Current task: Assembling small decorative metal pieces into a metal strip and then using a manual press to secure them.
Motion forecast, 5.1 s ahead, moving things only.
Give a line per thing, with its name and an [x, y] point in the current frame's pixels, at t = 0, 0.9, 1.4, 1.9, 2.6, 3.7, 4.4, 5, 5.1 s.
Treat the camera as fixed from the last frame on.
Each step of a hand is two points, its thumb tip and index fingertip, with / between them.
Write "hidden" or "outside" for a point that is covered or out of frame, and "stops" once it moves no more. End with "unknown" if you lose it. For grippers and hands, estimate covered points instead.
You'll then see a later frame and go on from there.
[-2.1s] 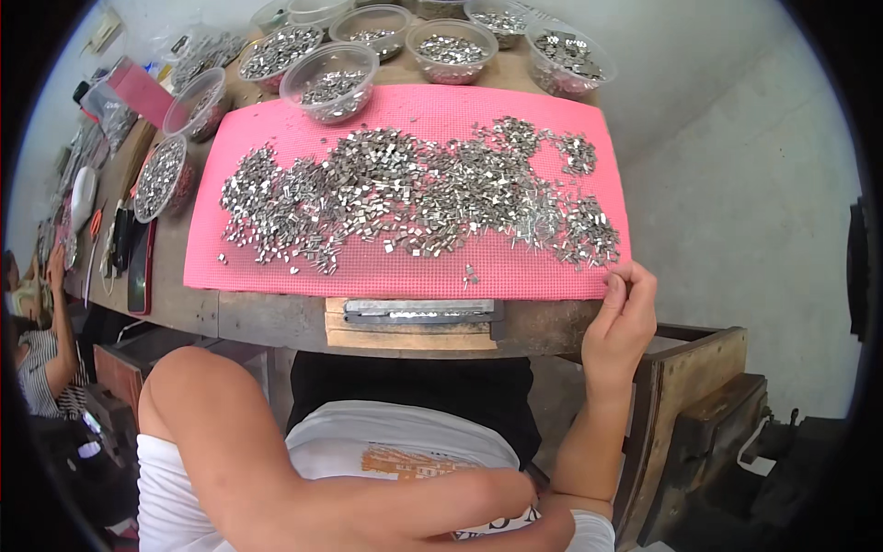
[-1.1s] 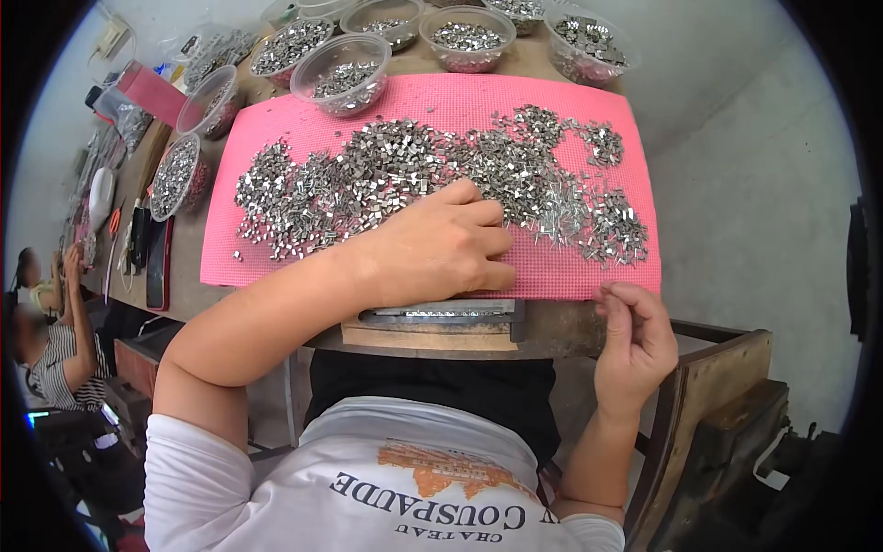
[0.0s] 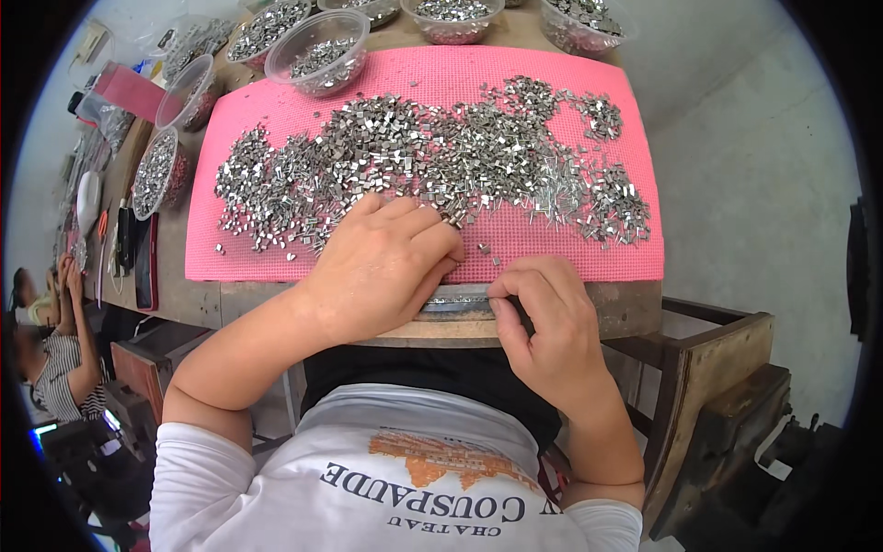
thin metal pin: hidden hidden [522, 210] [518, 272] [480, 298] hidden hidden hidden hidden
left hand: [441, 269]/[446, 263] [440, 313]/[457, 294] [473, 213]/[485, 205] [460, 216]/[463, 204] [446, 274]/[445, 262] [449, 304]/[458, 297] [525, 265]/[527, 265] [546, 272]/[539, 259] [548, 277]/[539, 261]
right hand: [502, 303]/[499, 292] [518, 293]/[513, 272] [531, 223]/[534, 212] [522, 276]/[524, 262] [491, 305]/[490, 294] [529, 291]/[536, 244] [587, 258]/[593, 244] [616, 265]/[613, 250] [616, 259]/[617, 246]

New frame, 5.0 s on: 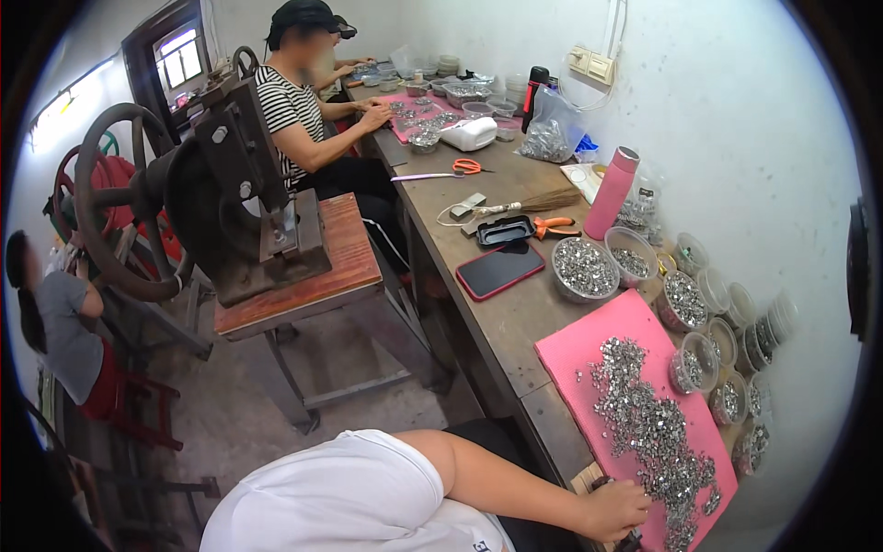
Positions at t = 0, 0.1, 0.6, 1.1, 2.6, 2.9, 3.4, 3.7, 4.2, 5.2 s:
left hand: [623, 530]/[629, 523] [621, 533]/[630, 523] [627, 542]/[629, 532] [628, 537]/[635, 531] [635, 337]/[691, 327] [615, 508]/[627, 511] [562, 538]/[566, 542] [599, 473]/[628, 441] [601, 397]/[650, 369] [597, 510]/[625, 502]
right hand: [651, 551]/[650, 546] [654, 548]/[653, 546] [658, 540]/[664, 539] [656, 545]/[658, 543] [654, 543]/[650, 545] [664, 544]/[657, 549] [661, 534]/[657, 540] [653, 535]/[648, 542] [652, 535]/[649, 541] [647, 541]/outside

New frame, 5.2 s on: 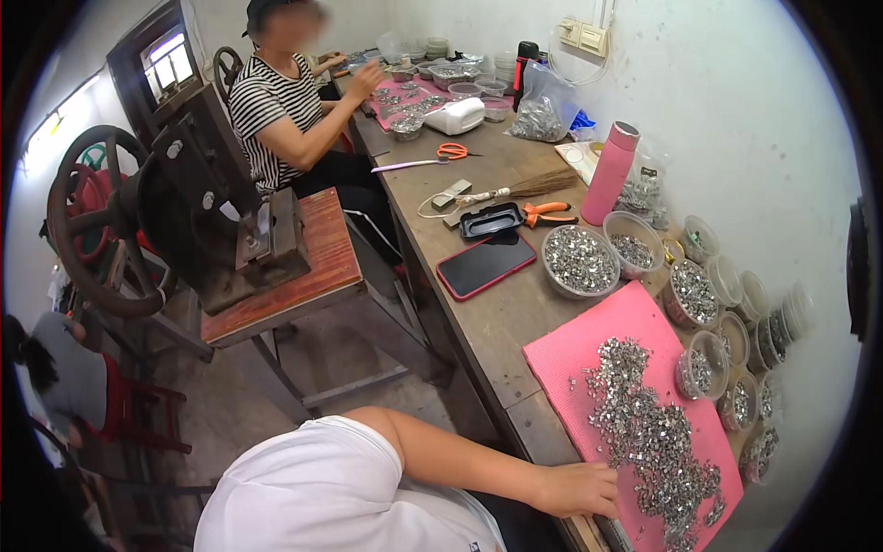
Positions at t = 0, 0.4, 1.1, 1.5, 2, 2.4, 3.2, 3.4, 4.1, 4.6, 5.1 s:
left hand: [583, 520]/[613, 514] [584, 516]/[616, 508] [584, 512]/[617, 500] [582, 513]/[617, 498] [582, 512]/[619, 497] [582, 514]/[619, 497] [582, 513]/[631, 491] [582, 512]/[632, 487] [582, 511]/[631, 488] [569, 504]/[609, 480] [541, 380]/[555, 369]
right hand: outside outside [634, 551]/outside [633, 551]/outside outside outside outside outside outside outside [627, 523]/[631, 534]

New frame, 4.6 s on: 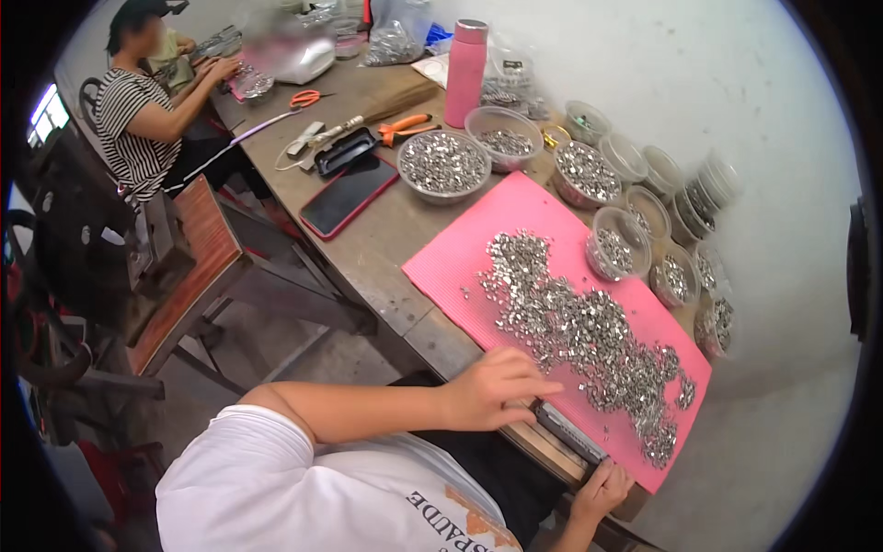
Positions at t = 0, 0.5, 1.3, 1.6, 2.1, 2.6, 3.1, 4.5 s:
small silver metal link: hidden hidden hidden hidden [582, 375] [565, 430] [557, 423] hidden
left hand: [527, 420]/[559, 385] [446, 297]/[457, 280] [473, 275]/[472, 269] [483, 333]/[487, 327] [470, 333]/[477, 327] [522, 371]/[528, 368] [540, 414]/[546, 409] [536, 418]/[551, 414]
right hand: [610, 461]/[602, 473] [601, 425]/[609, 435] [558, 366]/[560, 355] [575, 371]/[579, 366] [589, 390]/[590, 379] [566, 437]/[570, 431] [559, 429]/[565, 423] [573, 441]/[597, 420]

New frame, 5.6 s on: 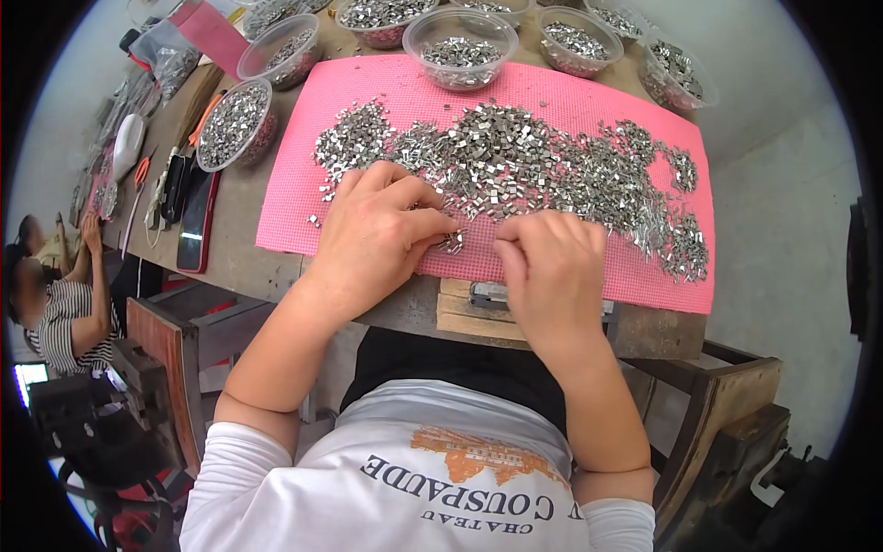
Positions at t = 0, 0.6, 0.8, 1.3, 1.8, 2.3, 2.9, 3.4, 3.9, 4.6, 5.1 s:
left hand: [432, 238]/[451, 223] [444, 231]/[446, 217] [464, 255]/[475, 243] [469, 271]/[483, 259] [482, 271]/[492, 264] [515, 298]/[523, 292] [479, 265]/[494, 233] [436, 256]/[455, 242] [440, 262]/[449, 250] [451, 266]/[458, 253] [463, 254]/[461, 245]
right hand: [500, 243]/[508, 236] [588, 306]/[591, 298] [567, 315]/[570, 309] [554, 310]/[558, 301] [553, 312]/[555, 301] [564, 311]/[568, 287] [564, 306]/[568, 286] [484, 241]/[486, 227] [475, 220]/[478, 227] [480, 217]/[484, 215] [577, 303]/[578, 295]

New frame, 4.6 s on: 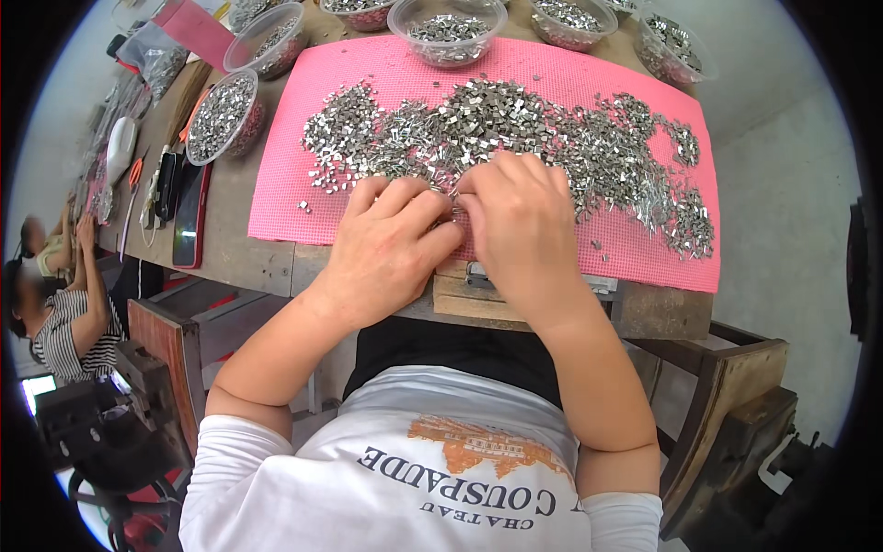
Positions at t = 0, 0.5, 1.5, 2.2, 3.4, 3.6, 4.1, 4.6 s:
left hand: [444, 248]/[450, 234] [456, 236]/[453, 226] [504, 275]/[519, 267] [519, 280]/[533, 274] [406, 237]/[425, 223] [403, 224]/[408, 213] [454, 231]/[455, 220] [448, 231]/[456, 221]
right hand: [472, 196]/[476, 194] [577, 283]/[578, 274] [561, 287]/[568, 278] [557, 291]/[564, 277] [624, 281]/[627, 260] [641, 267]/[646, 246] [644, 254]/[634, 225] [650, 262]/[650, 248]

